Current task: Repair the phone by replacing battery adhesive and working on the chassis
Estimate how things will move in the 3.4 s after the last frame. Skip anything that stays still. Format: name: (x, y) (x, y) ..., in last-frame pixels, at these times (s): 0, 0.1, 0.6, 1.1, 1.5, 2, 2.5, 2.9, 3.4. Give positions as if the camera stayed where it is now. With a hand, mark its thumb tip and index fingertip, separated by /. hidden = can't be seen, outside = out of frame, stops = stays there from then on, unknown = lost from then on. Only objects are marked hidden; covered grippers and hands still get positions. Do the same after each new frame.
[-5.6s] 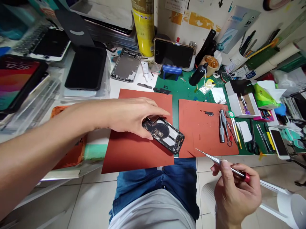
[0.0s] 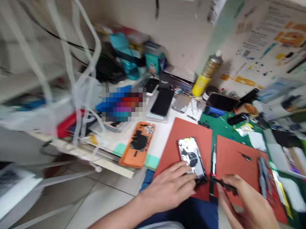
opened phone chassis: (192, 160) (191, 160) (192, 162) (191, 160) (191, 160) (189, 153) (184, 155) stops
black screwdriver with gold bit: (224, 184) (228, 186) (227, 186) (227, 187) (239, 192) (247, 195) outside outside outside
left hand: (196, 192)/(196, 185) (194, 189)/(196, 184) (191, 187)/(197, 183) (198, 193)/(200, 180) (205, 190)/(202, 180) (218, 183)/(220, 188) (259, 176)/(251, 179) (255, 166)/(248, 168) (253, 164)/(246, 168)
right hand: (221, 189)/(221, 186) (222, 188)/(221, 186) (223, 188)/(221, 185) (223, 189)/(223, 185) (232, 188)/(236, 187) (247, 189)/(252, 191) outside outside outside

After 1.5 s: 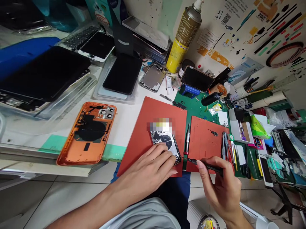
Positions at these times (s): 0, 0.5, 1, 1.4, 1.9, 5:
opened phone chassis: (165, 144) (162, 138) (157, 140) (157, 140) (157, 140) (160, 144)
black screwdriver with gold bit: (207, 166) (212, 165) (235, 195) (240, 198) (239, 197) hidden
left hand: (176, 171)/(175, 162) (189, 163)/(191, 166) (222, 148)/(216, 151) (219, 140)/(214, 143) (218, 139)/(213, 142) (150, 140)/(173, 138)
right hand: (201, 164)/(204, 162) (212, 162)/(216, 161) (242, 194)/(239, 192) (247, 194)/(240, 196) (246, 193)/(238, 195) (235, 154)/(229, 151)

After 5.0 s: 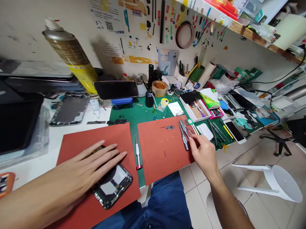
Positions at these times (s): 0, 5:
opened phone chassis: (107, 178) (107, 201)
gray tapered screwdriver: (185, 130) (141, 195)
left hand: (83, 184)/(122, 162) outside/(103, 196)
right hand: (191, 139)/(188, 138) (133, 205)/(129, 209)

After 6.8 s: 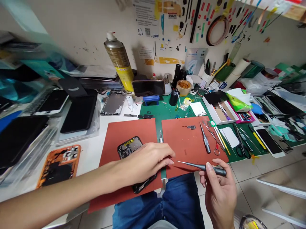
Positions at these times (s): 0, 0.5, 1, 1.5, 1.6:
gray tapered screwdriver: (206, 168) (218, 169) (220, 171) (222, 172) (222, 173)
left hand: (174, 161)/(173, 164) (193, 138)/(192, 142) (197, 132)/(196, 137) stops
right hand: (208, 164)/(212, 161) (222, 165)/(224, 164) (225, 166)/(223, 167) (227, 167)/(224, 168) (227, 167)/(225, 167)

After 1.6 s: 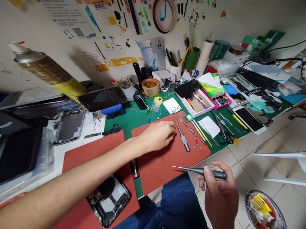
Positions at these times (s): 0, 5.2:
left hand: (172, 134)/(175, 137) outside

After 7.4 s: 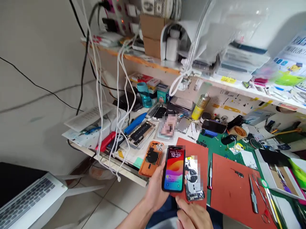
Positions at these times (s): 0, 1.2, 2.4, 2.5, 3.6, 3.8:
black smartphone with colorful lock screen: (175, 169) (183, 171) stops
left hand: (168, 162)/(175, 156) (176, 163)/(185, 158) (177, 162)/(186, 159) (176, 162)/(186, 158) (176, 161)/(183, 155) (175, 162)/(183, 156)
right hand: (182, 215)/(177, 215) (191, 210)/(185, 202) (187, 212)/(182, 208) (186, 213)/(181, 210) (180, 206)/(180, 197) (180, 206)/(179, 198)

